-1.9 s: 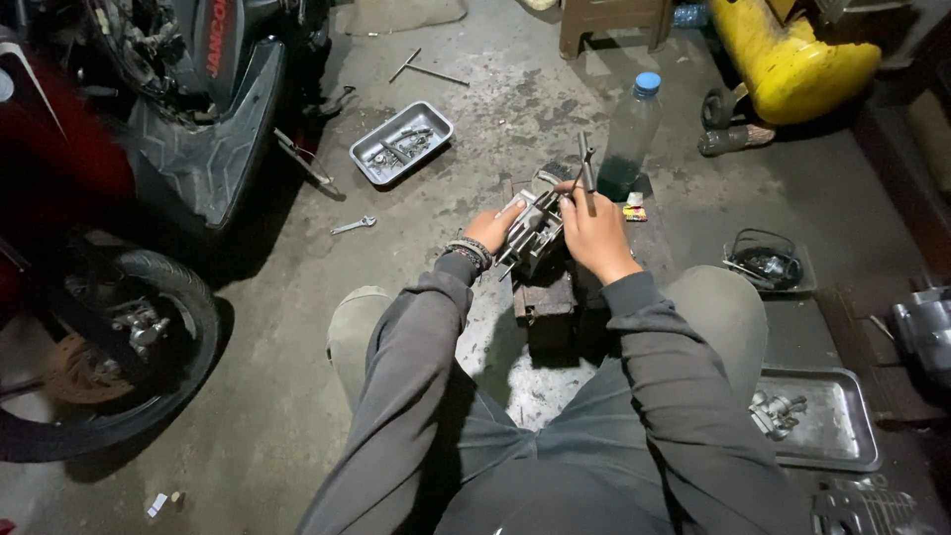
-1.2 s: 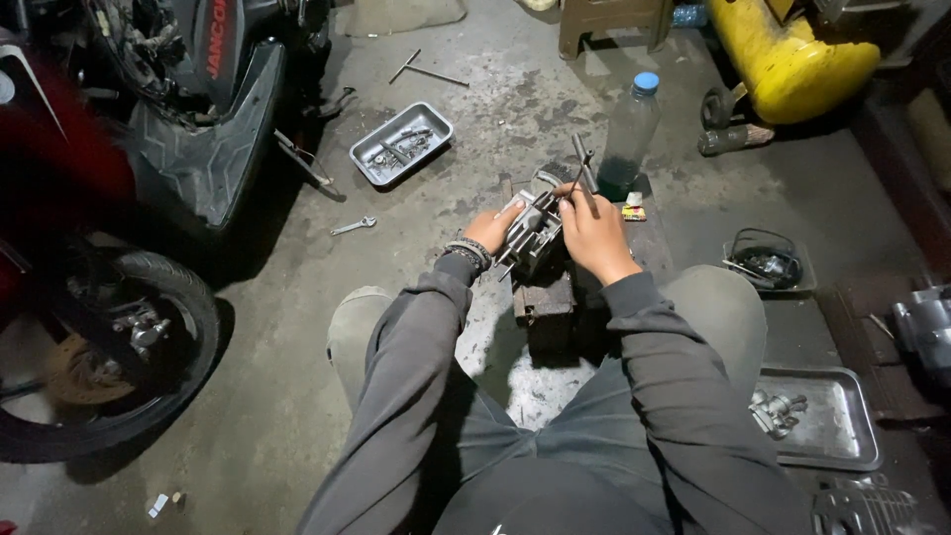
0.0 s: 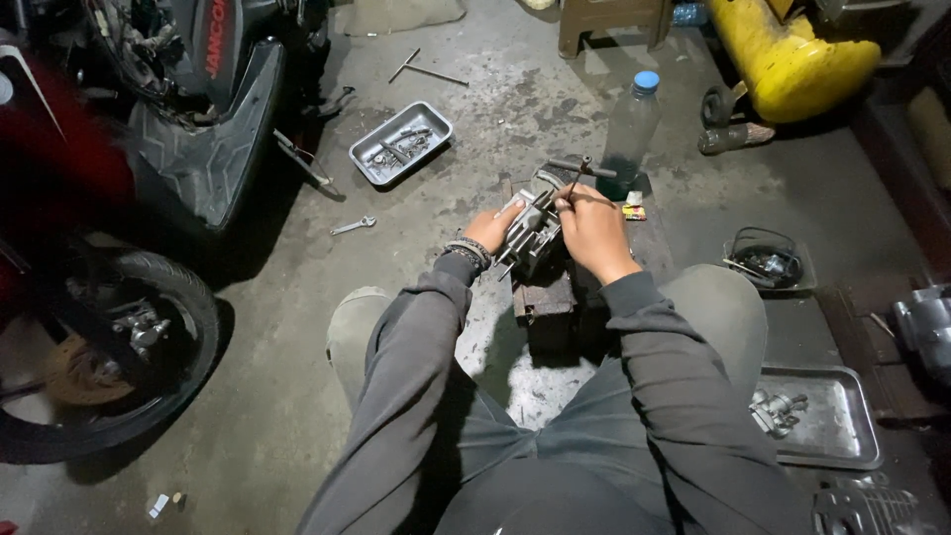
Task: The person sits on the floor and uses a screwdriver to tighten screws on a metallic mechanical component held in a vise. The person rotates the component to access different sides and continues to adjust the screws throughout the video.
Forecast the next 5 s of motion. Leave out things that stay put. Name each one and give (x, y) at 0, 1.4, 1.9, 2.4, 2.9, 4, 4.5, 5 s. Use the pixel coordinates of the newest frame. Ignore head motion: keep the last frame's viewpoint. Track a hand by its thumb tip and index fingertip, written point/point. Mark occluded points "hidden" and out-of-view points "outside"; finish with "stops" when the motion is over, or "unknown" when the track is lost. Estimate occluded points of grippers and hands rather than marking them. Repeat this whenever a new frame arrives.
right hand: (561, 203)/(559, 202) (568, 198)/(561, 194) (558, 192)/(560, 185) (565, 196)/(559, 185) (572, 189)/(563, 182) (554, 198)/(558, 198) (557, 194)/(557, 187) (570, 204)/(562, 181)

